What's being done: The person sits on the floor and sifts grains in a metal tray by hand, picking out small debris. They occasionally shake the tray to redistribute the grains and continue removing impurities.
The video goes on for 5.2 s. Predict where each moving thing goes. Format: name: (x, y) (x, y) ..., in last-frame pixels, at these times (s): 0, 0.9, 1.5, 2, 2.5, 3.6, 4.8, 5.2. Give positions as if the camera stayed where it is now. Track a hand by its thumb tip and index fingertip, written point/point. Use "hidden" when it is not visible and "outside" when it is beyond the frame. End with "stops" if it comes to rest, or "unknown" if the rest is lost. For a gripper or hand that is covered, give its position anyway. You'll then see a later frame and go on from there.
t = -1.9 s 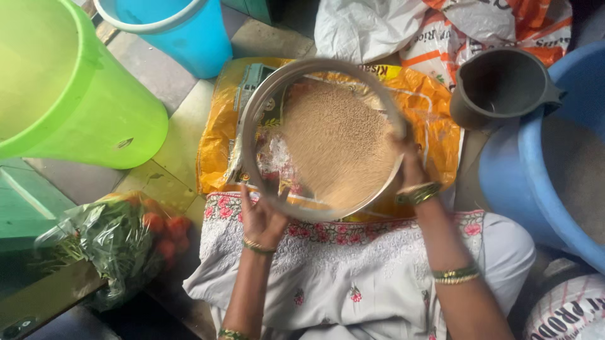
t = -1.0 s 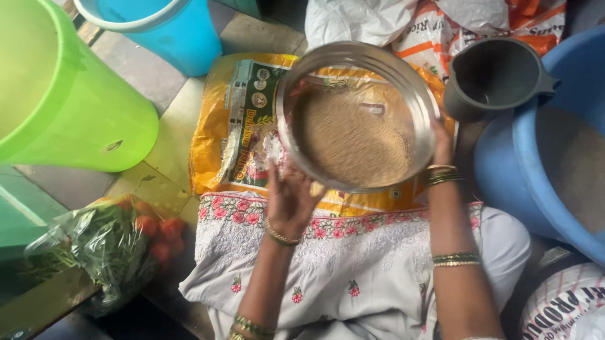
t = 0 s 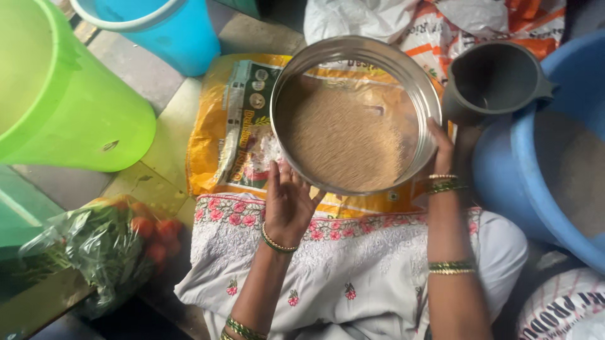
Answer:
round metal sieve tray with grains: (356, 115) (328, 135) (349, 129) (332, 145) (339, 149) (334, 167) (339, 167) (339, 169)
left hand: (269, 171)/(292, 163) (253, 186)/(288, 174) (268, 182)/(294, 171) (277, 191)/(288, 182) (284, 210)/(280, 196) (292, 225)/(272, 199) (292, 228)/(272, 198) (294, 230)/(272, 198)
right hand: (428, 117)/(414, 111) (398, 145)/(403, 117) (424, 124)/(408, 117) (403, 135)/(390, 129) (414, 152)/(415, 134) (411, 174)/(416, 169) (330, 203)/(331, 191) (323, 204)/(324, 192)

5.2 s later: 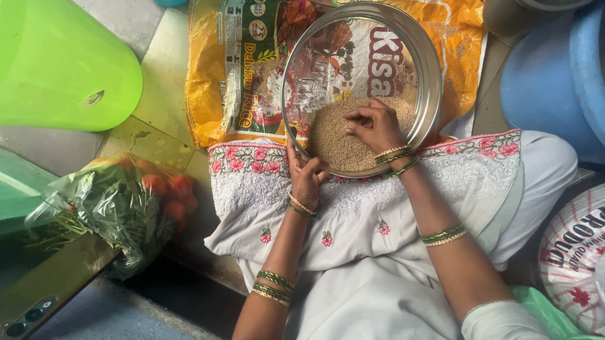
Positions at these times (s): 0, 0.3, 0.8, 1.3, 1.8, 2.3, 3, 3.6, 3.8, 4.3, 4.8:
round metal sieve tray with grains: (362, 90) (363, 90) (337, 78) (318, 74) (337, 79) (341, 82) (343, 82) (345, 82) (347, 79) (376, 24) (362, 12)
left hand: (321, 161)/(290, 133) (322, 162)/(291, 137) (312, 155)/(289, 135) (308, 159)/(289, 139) (313, 158)/(282, 139) (316, 159)/(284, 139) (317, 159)/(284, 140) (316, 159)/(287, 139) (315, 157)/(292, 136) (276, 131)/(234, 107) (253, 135)/(238, 126)
right hand: (347, 131)/(346, 118) (340, 132)/(339, 119) (445, 78)/(445, 69) (438, 37)/(436, 30) (350, 118)/(348, 108) (335, 123)/(334, 113) (440, 70)/(440, 63) (432, 86)/(436, 70) (413, 100)/(447, 70) (432, 73)/(418, 72) (423, 56)/(425, 46)

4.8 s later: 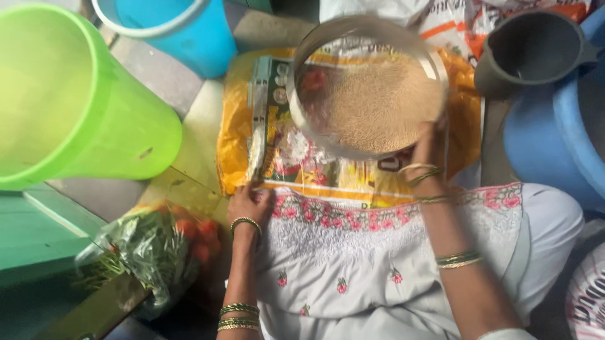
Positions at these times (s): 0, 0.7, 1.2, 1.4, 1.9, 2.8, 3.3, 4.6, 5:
round metal sieve tray with grains: (370, 87) (363, 137) (382, 139) (357, 100) (339, 105) (375, 106) (368, 111) (387, 129) (380, 149)
right hand: (427, 125)/(430, 115) (448, 139)/(434, 128) (465, 142)/(451, 132) (445, 108)/(440, 103) (414, 97)/(412, 90) (453, 116)/(446, 116) (448, 120)/(445, 113) (457, 141)/(449, 133) (443, 121)/(431, 115)

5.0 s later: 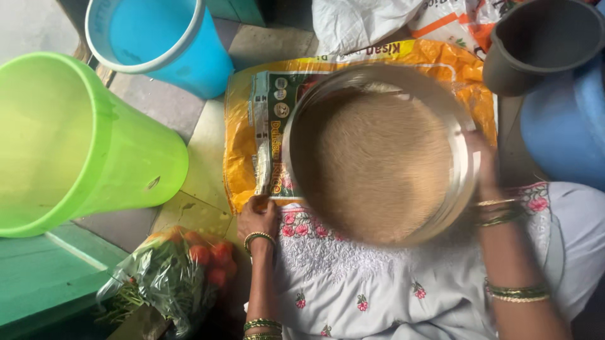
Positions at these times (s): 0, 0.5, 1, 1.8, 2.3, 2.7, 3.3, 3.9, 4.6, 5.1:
round metal sieve tray with grains: (381, 155) (393, 138) (400, 121) (366, 170) (387, 173) (336, 163) (397, 156) (372, 144) (382, 145) (379, 147)
left hand: (270, 202)/(263, 197) (269, 201)/(262, 198) (273, 201)/(266, 199) (277, 199)/(264, 198) (274, 201)/(268, 200) (274, 201)/(264, 201) (273, 203)/(267, 204) (279, 202)/(272, 197) (334, 209)/(317, 193) (326, 207)/(326, 201)
right hand: (443, 119)/(429, 114) (472, 121)/(448, 118) (485, 126)/(463, 121) (458, 133)/(440, 122) (482, 131)/(463, 116) (433, 120)/(424, 112) (483, 114)/(461, 110) (447, 106)/(435, 83) (465, 105)/(451, 83) (462, 116)/(452, 91)

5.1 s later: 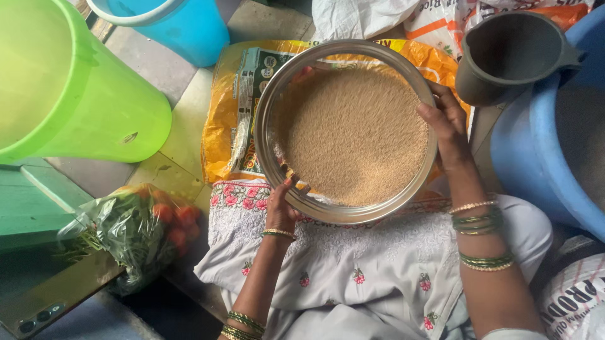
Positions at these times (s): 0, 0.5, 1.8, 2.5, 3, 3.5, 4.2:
round metal sieve tray with grains: (346, 131) (350, 131) (352, 147) stops
left hand: (288, 180)/(293, 177) (293, 178)/(289, 170) (303, 200)/(291, 178) stops
right hand: (422, 112)/(420, 88) (425, 103)/(418, 86) (366, 142)/(367, 135) (360, 145)/(357, 141) (376, 126)/(373, 126) (366, 152)/(368, 154) (362, 153)/(363, 153)

